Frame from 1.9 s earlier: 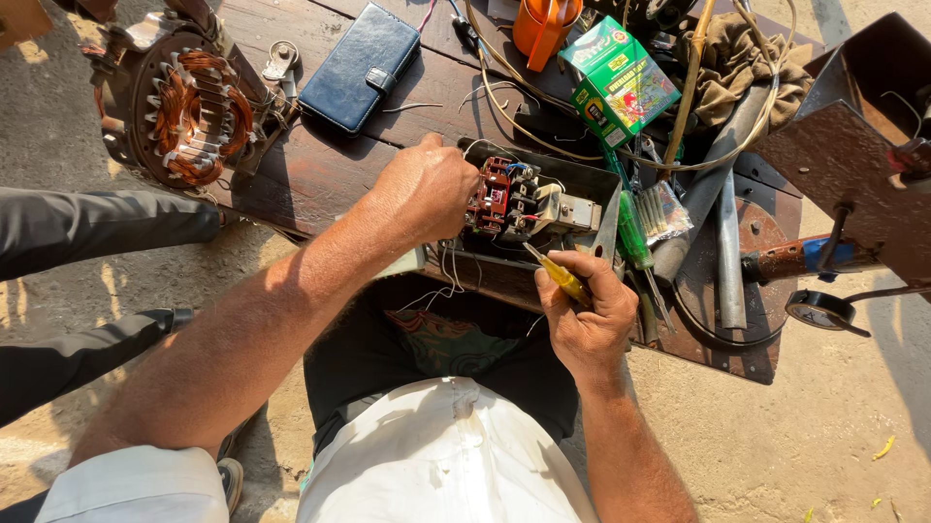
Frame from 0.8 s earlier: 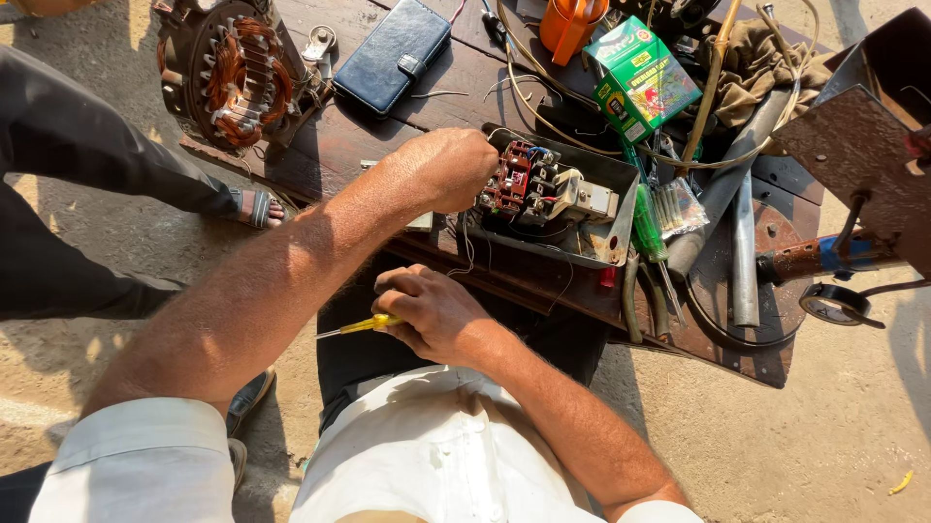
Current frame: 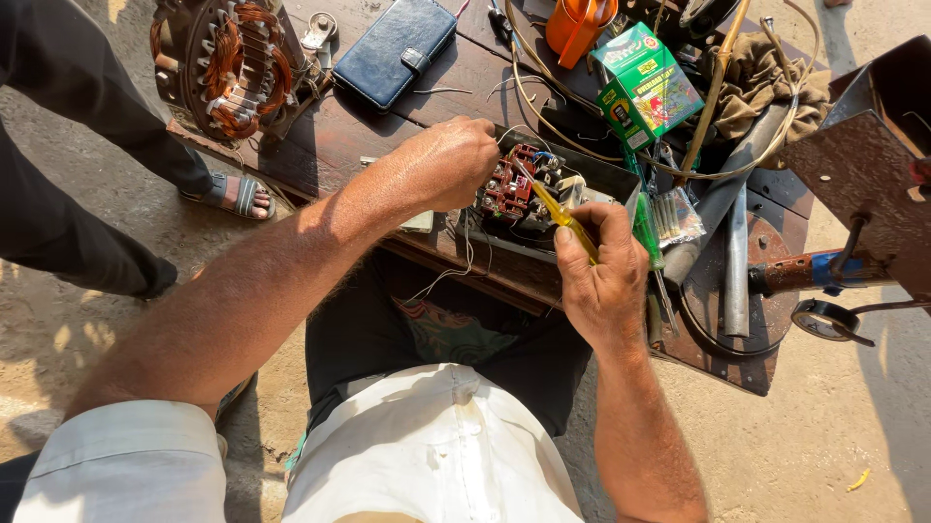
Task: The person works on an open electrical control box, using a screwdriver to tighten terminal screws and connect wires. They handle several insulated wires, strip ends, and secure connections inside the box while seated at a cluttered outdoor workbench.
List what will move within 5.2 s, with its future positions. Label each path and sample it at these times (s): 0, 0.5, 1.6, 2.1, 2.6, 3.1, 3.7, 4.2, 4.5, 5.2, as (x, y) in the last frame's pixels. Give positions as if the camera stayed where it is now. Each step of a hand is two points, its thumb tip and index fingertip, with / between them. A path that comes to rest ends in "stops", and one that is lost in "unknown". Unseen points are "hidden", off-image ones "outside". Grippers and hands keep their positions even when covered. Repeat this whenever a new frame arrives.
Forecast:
yellow-handled screwdriver: (561, 218) (551, 205) (499, 189) (505, 193) (496, 184) (499, 187) (500, 188) (507, 185) (506, 189) (519, 185)
left hand: (461, 175)/(472, 176) (469, 184)/(474, 180) (490, 188)/(484, 176) (488, 190)/(483, 180) (483, 188)/(481, 176) (491, 189)/(481, 177) (481, 182)/(484, 170) (477, 181)/(484, 169) (489, 179)/(481, 172) (513, 185)/(511, 171)
right hand: (562, 227)/(573, 217) (565, 218)/(568, 191) (523, 199)/(516, 176) (523, 191)/(523, 165) (519, 189)/(509, 163) (520, 197)/(497, 169) (522, 191)/(503, 171) (523, 193)/(515, 172) (529, 197)/(517, 174) (535, 182)/(532, 165)

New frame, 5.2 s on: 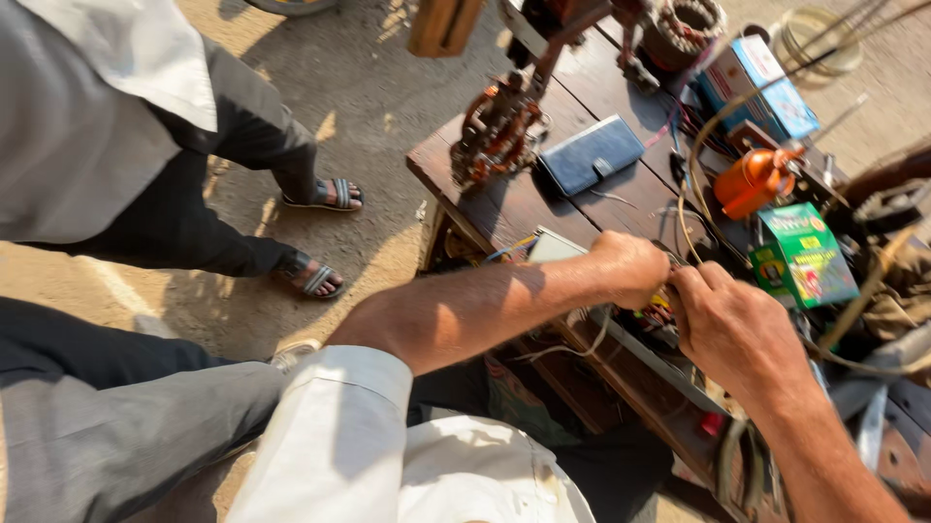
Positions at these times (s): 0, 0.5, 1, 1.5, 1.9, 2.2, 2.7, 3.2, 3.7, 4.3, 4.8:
yellow-handled screwdriver: (662, 301) (680, 299) (653, 292) (647, 287) (643, 289) (671, 288) (720, 285) (684, 241) (650, 245) (649, 251) (701, 253)
left hand: (638, 296)/(638, 283) (639, 301)/(643, 289) (622, 296)/(619, 280) (614, 295)/(607, 273) (606, 294)/(605, 276) (605, 299)/(607, 283) (613, 300)/(615, 283) (617, 333)/(619, 293) (615, 335)/(603, 288) (616, 339)/(600, 286) (621, 340)/(593, 297)
right hand: (678, 304)/(681, 289) (679, 309)/(689, 285) (673, 301)/(676, 282) (663, 300)/(672, 279) (663, 304)/(669, 286) (660, 300)/(671, 286) (698, 283)/(725, 281) (659, 255)/(676, 250) (635, 260)/(643, 249) (634, 266)/(648, 260) (673, 260)/(685, 263)

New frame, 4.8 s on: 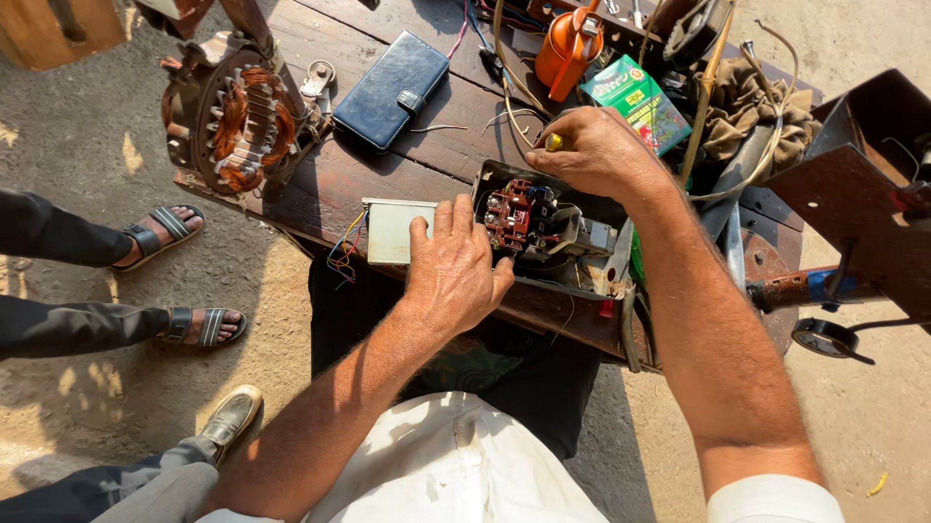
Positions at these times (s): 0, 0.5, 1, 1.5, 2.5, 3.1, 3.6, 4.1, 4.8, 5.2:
yellow-handled screwdriver: (553, 142) hidden hidden hidden (608, 207) (637, 316) (587, 334) (610, 329) (591, 351) (594, 358)
thin white wire: (467, 293) (467, 293) (467, 293) (467, 293) (467, 293) (467, 293) (523, 296) (541, 294) (547, 318) (476, 280)
left hand: (509, 269)/(468, 237) (524, 277)/(467, 237) (526, 278)/(472, 228) (523, 281)/(476, 218) (458, 274)/(459, 248) (470, 298)/(468, 276) (498, 302)/(501, 275) (518, 280)/(521, 244) (527, 322)/(537, 306) (518, 358)/(513, 322)
right hand: (528, 163)/(545, 158) (556, 200)/(556, 183) (561, 213)/(556, 172) (572, 203)/(566, 161) (583, 206)/(586, 203) (597, 300)/(604, 285) (567, 311)/(577, 295) (581, 305)/(586, 301) (565, 332)/(571, 313) (566, 351)/(572, 333)

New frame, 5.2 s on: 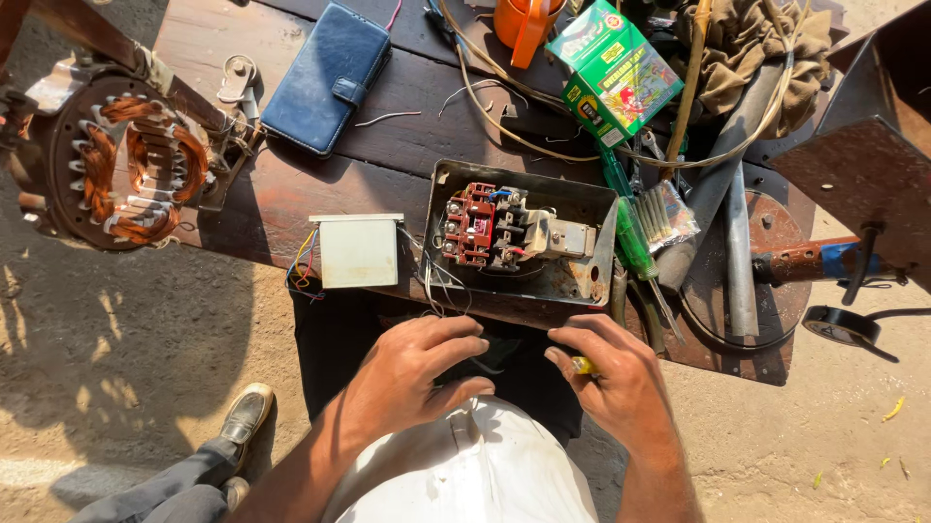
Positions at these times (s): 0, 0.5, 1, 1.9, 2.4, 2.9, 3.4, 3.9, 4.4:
yellow-handled screwdriver: (580, 366) (620, 306) (630, 330) (632, 242) stops
open electrical control box: (521, 234) (529, 226) (523, 238) (548, 235) (524, 224) stops
beige twisted two-core cable: (655, 161) (655, 161) (655, 161) (591, 152) (527, 106) (494, 115) (538, 190) (546, 282) (664, 293)
left hand: (487, 386)/(477, 347) (445, 300)/(455, 275) (428, 292)/(440, 274) (518, 20)/outside outside (374, 0)/outside (393, 22)/outside (481, 125)/(439, 54) (660, 414)/(679, 348)
right hand: (549, 360)/(556, 337) (598, 278)/(619, 254) (595, 304)/(604, 291) (635, 281)/(651, 263) (693, 181)/(712, 143) (691, 168)/(698, 148) (723, 288)/(748, 291) (682, 365)/(701, 365) (522, 407)/(500, 390)

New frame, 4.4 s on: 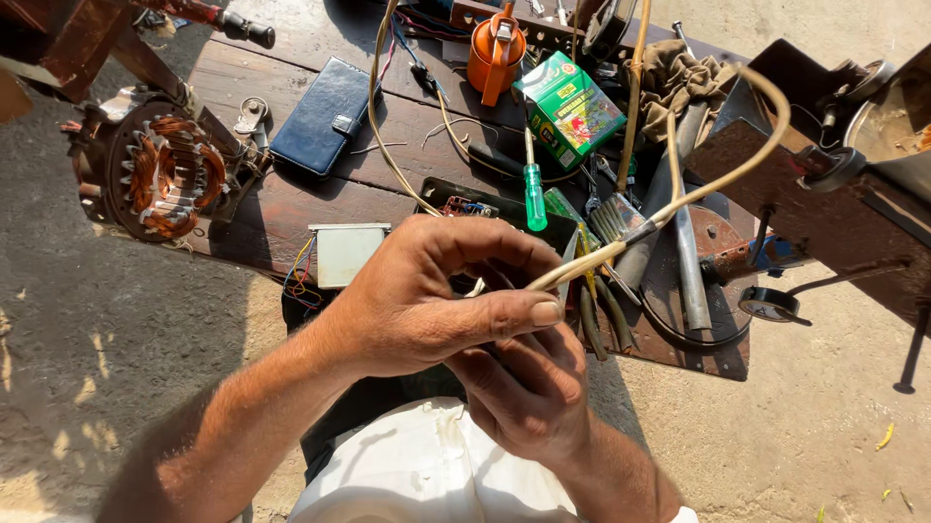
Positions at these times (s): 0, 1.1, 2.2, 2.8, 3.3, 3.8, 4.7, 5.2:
beige twisted two-core cable: (579, 267) (346, 352) (378, 343) (380, 355) (382, 347) (381, 329) (348, 332) (262, 304)
left hand: (540, 305)/(561, 271) (310, 381)/(337, 335) (344, 350)/(341, 305) (317, 316)/(339, 317) (317, 311)/(340, 317) (306, 278)/(334, 279) (305, 230)/(325, 245) (23, 216)/(26, 162)
right hand: (461, 355)/(435, 325) (466, 326)/(461, 304) (377, 354)/(369, 346) (369, 334)/(380, 351) (364, 335)/(377, 347) (373, 317)/(374, 327) (340, 331)/(346, 307) (355, 430)/(351, 401)

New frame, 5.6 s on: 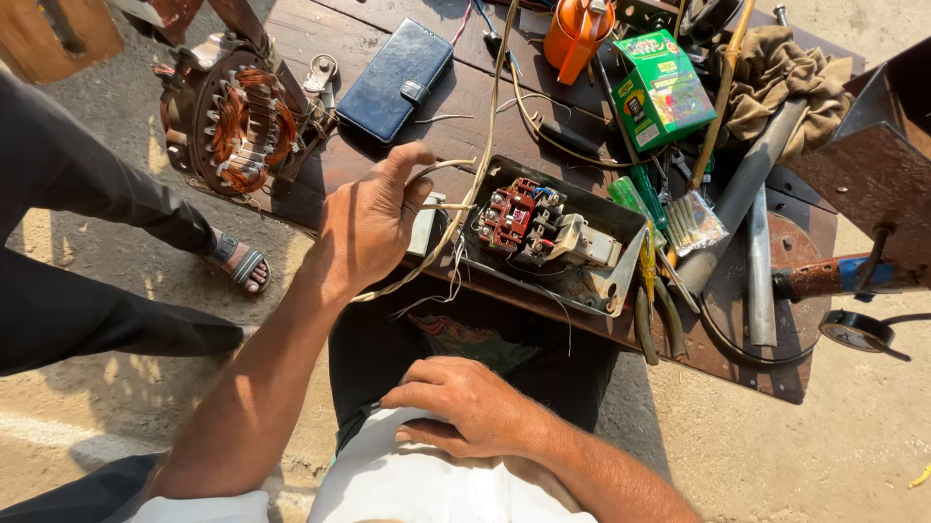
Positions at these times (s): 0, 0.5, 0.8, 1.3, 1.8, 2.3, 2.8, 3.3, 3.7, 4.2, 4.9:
beige twisted two-core cable: (407, 276) (416, 268) (421, 262) (331, 239) (322, 245) (320, 241) (317, 242) (321, 232) (320, 233) (318, 227) (316, 226)
left hand: (430, 178)/(429, 150) (439, 198)/(454, 180) (426, 205)/(455, 178) (437, 233)/(481, 187) (444, 223)/(495, 183) (441, 214)/(485, 166) (449, 214)/(478, 164) (472, 203)/(478, 177) (474, 206)/(478, 178) (469, 194)/(478, 160) (472, 208)/(484, 172)
right hand: (400, 441)/(390, 410) (432, 436)/(418, 410) (437, 436)/(423, 410) (451, 436)/(436, 415) (451, 463)/(434, 447) (448, 452)/(435, 437) (542, 289)/(545, 262) (548, 280)/(534, 252) (549, 275)/(534, 250) (542, 281)/(530, 257) (548, 274)/(539, 253)

